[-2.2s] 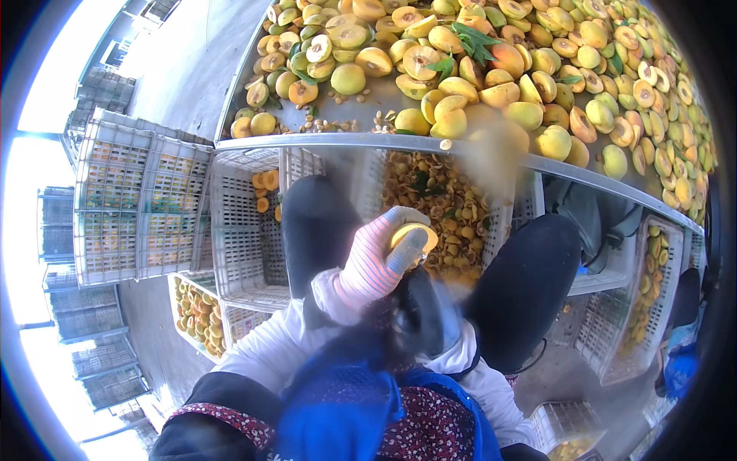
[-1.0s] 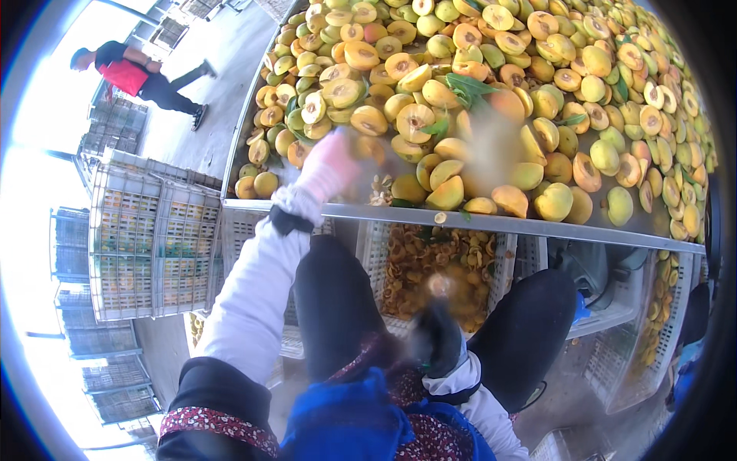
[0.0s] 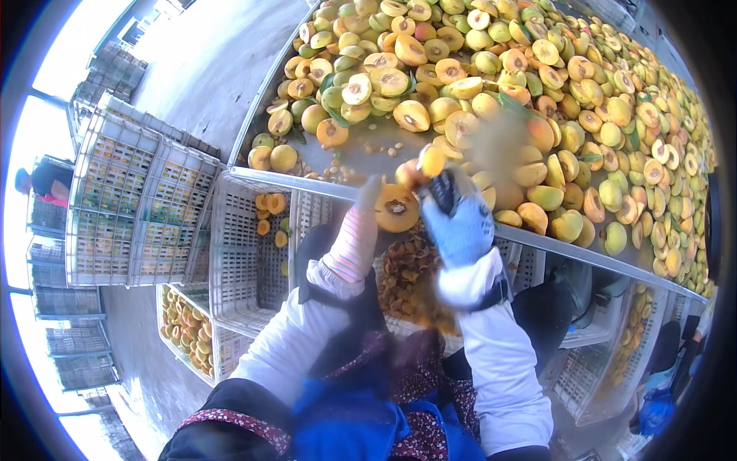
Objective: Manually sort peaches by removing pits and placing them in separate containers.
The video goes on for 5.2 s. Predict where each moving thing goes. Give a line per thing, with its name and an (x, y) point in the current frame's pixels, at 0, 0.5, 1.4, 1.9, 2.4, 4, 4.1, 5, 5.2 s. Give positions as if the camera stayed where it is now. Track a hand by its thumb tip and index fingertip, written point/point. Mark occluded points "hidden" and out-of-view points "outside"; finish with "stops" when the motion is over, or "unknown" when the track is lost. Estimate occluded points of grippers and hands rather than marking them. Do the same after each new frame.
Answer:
metal pitting tool: (431, 168) (412, 255) (419, 316) (431, 318) (434, 326) hidden hidden (436, 323) (428, 313)
yellow-green peach half: (395, 209) (414, 243) (432, 321) (445, 327) (442, 321) (443, 327) (442, 327) (326, 281) (293, 224)
left hand: (374, 174)/(397, 181) (402, 231)/(419, 227) (420, 297)/(430, 298) (426, 304)/(436, 297) (442, 301)/(443, 302) (444, 312)/(443, 300) (445, 312)/(444, 302) (319, 253)/(329, 245) (308, 223)/(290, 201)
right hand: (427, 196)/(441, 176) (414, 274)/(420, 274) (413, 339)/(421, 330) (424, 344)/(435, 333) (419, 357)/(433, 341) (411, 352)/(421, 333) (411, 353)/(418, 335) (442, 327)/(429, 355) (433, 321)/(420, 346)

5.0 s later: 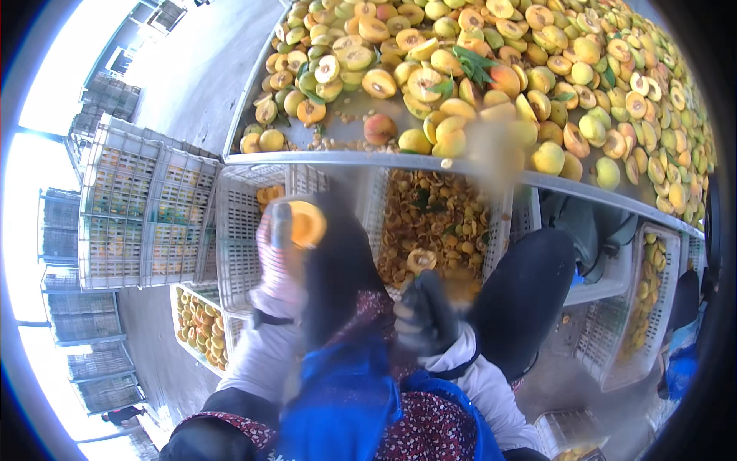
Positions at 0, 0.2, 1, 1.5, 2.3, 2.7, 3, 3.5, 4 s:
metal pitting tool: (421, 269) (414, 260) (418, 232) (424, 265) (422, 260) (422, 271) (421, 282) (432, 270) (421, 256)
yellow-green peach half: (302, 224) (276, 189) hidden hidden hidden hidden hidden hidden hidden
red-blushed peach half: (379, 129) (379, 129) (413, 225) (419, 241) (426, 251) (429, 255) (433, 267) (392, 254) hidden
left hand: (300, 208)/(312, 204) (294, 191)/(278, 174) (408, 210)/(420, 204) (427, 236)/(431, 229) (436, 231)/(439, 239) (444, 250)/(445, 249) (441, 245)/(450, 260) (379, 218)/(397, 235) (431, 168)/(407, 138)
right hand: (430, 274)/(417, 301) (422, 270)/(408, 294) (417, 257)/(420, 244) (412, 292)/(419, 272) (417, 289)/(421, 269) (434, 278)/(416, 305) (437, 281)/(421, 308) (440, 274)/(422, 299) (425, 266)/(410, 285)

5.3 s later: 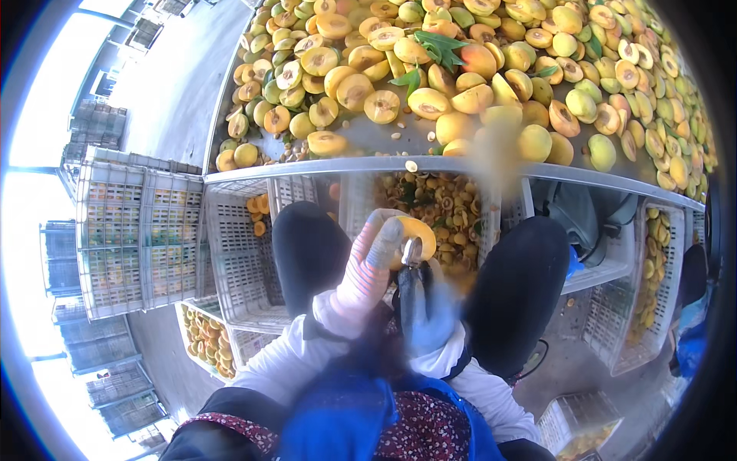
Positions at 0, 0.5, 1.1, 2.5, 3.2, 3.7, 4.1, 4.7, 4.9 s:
metal pitting tool: (412, 251) (417, 265) hidden (403, 244) (434, 237) (398, 263) (404, 265) (402, 282) (404, 271)
yellow peach half: (411, 240) (419, 248) (401, 257) hidden hidden hidden hidden hidden hidden
yellow peach half: (327, 143) (327, 143) (327, 143) (395, 229) (397, 244) (388, 257) (397, 252) (412, 272) (360, 252)
left hand: (393, 222)/(408, 220) (415, 237)/(425, 235) (405, 247)/(410, 248) (391, 219)/(401, 209) (390, 253)/(391, 225) (371, 251)/(386, 241) (396, 244)/(406, 236) (399, 239)/(426, 252) (335, 228)/(360, 232)
right hand: (406, 278)/(413, 269) (411, 292)/(419, 275) (406, 280)/(392, 312) (400, 273)/(411, 254) (404, 268)/(410, 261) (394, 289)/(408, 273) (403, 283)/(399, 278) (415, 285)/(400, 315) (427, 275)/(409, 299)

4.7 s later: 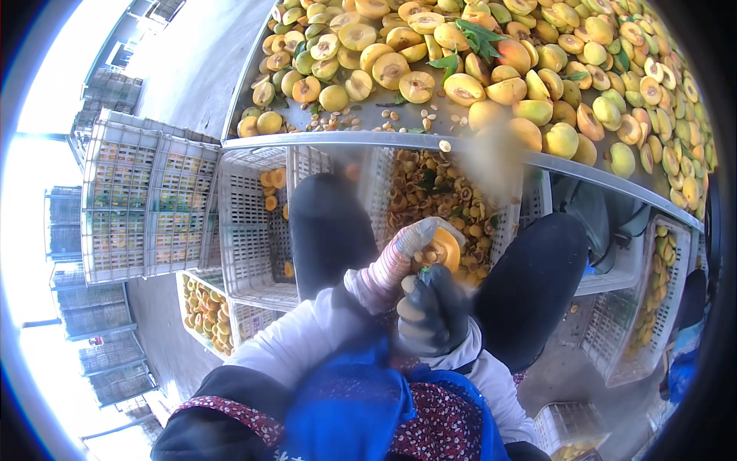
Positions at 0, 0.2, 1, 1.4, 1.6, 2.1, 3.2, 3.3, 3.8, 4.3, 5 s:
metal pitting tool: (428, 260) (431, 249) (440, 209) (424, 224) (425, 229) (418, 244) (432, 244) (435, 242) (426, 254) (420, 244) (464, 205)
yellow peach half: (440, 250) (386, 226) hidden hidden hidden hidden hidden hidden hidden hidden hidden
pale yellow peach half: (358, 85) (358, 85) (382, 149) (427, 207) (422, 214) (423, 231) (437, 233) (440, 228) (432, 238) (273, 185) hidden
yellow peach half: (417, 86) (417, 86) (417, 86) (417, 86) (417, 86) (417, 86) (417, 86) (417, 86) (417, 86) (417, 86) (439, 166)
left hand: (429, 216)/(452, 234) (363, 199)/(385, 207) (375, 156)/(382, 139) (415, 196)/(426, 193) (417, 209)/(426, 200) (419, 215)/(428, 221) (425, 217)/(443, 216) (430, 214)/(447, 214) (419, 203)/(450, 228) (279, 174)/(269, 165) (432, 183)/(453, 147)
right hand: (440, 265)/(424, 294) (450, 258)/(432, 279) (425, 232)/(423, 240) (416, 253)/(423, 244) (417, 264)/(421, 249) (408, 271)/(419, 254) (417, 293)/(429, 257) (417, 292)/(433, 256) (436, 259)/(424, 283) (429, 252)/(409, 277) (481, 227)/(445, 251)

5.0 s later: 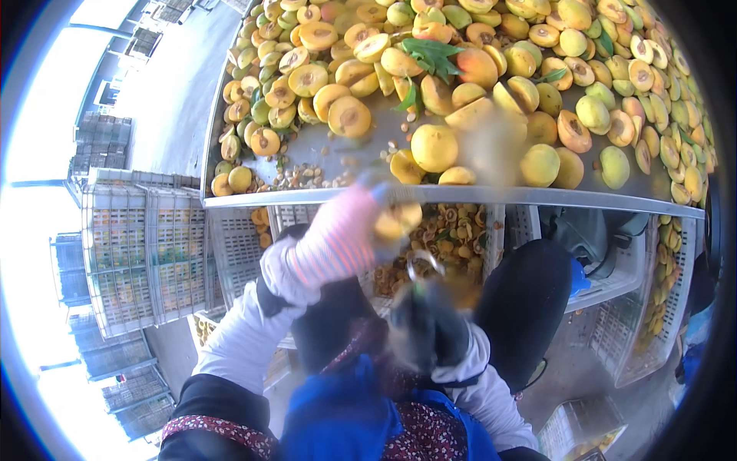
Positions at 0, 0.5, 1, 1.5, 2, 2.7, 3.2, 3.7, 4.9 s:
metal pitting tool: (421, 267) (421, 254) (375, 301) (389, 307) (393, 305) (398, 302) (407, 276) (429, 248) (389, 295)
yellow peach half: (398, 220) (382, 276) (374, 295) (391, 296) (384, 292) (294, 273) hidden hidden hidden
large yellow peach half: (349, 116) (349, 116) (349, 116) (349, 116) (349, 116) (349, 116) (359, 121) (371, 261) (375, 290)
peach pit: hidden hidden hidden hidden hidden (397, 293) (407, 268) (428, 238) hidden
left hand: (394, 237)/(411, 197) (382, 288)/(384, 242) (353, 273)/(378, 266) (391, 280)/(396, 276) (397, 281)/(399, 272) (277, 255)/(293, 248) (367, 133)/(357, 103) (379, 268)/(379, 231) (388, 289)/(386, 274)
right hand: (438, 290)/(405, 314) (396, 286)/(392, 282) (382, 327)/(395, 311) (383, 343)/(389, 318) (402, 309)/(385, 339) (414, 306)/(393, 336) (413, 281)/(394, 303) (415, 269)/(406, 269) (392, 327)/(392, 307)

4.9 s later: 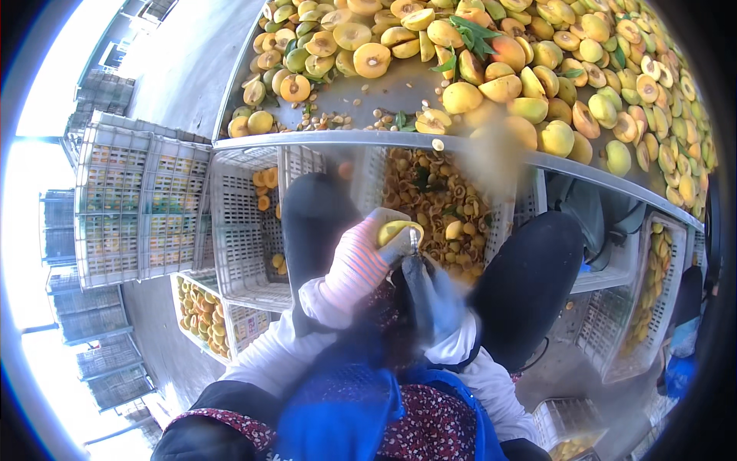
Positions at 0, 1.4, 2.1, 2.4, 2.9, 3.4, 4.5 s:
metal pitting tool: (413, 242) hidden hidden hidden (418, 260) (424, 256) (437, 228)
large yellow peach half: (400, 235) (414, 240) (410, 241) (411, 243) (426, 245) (271, 204) hidden
orange-yellow peach half: (371, 60) (371, 60) (371, 60) (371, 60) (371, 60) (371, 60) (398, 118)
peach pit: hidden hidden hidden hidden hidden (431, 246) (438, 221)
left hand: (413, 235)/(408, 223) (426, 225)/(423, 233) (423, 233)/(415, 236) (428, 234)/(417, 233) (418, 215)/(432, 228) (271, 192)/(273, 185) (393, 96)/(395, 63)
right hand: (413, 276)/(414, 255) (403, 293)/(402, 275) (409, 283)/(400, 298) (422, 267)/(406, 296) (428, 265)/(414, 298) (435, 263)/(417, 293) (433, 237)/(417, 257)

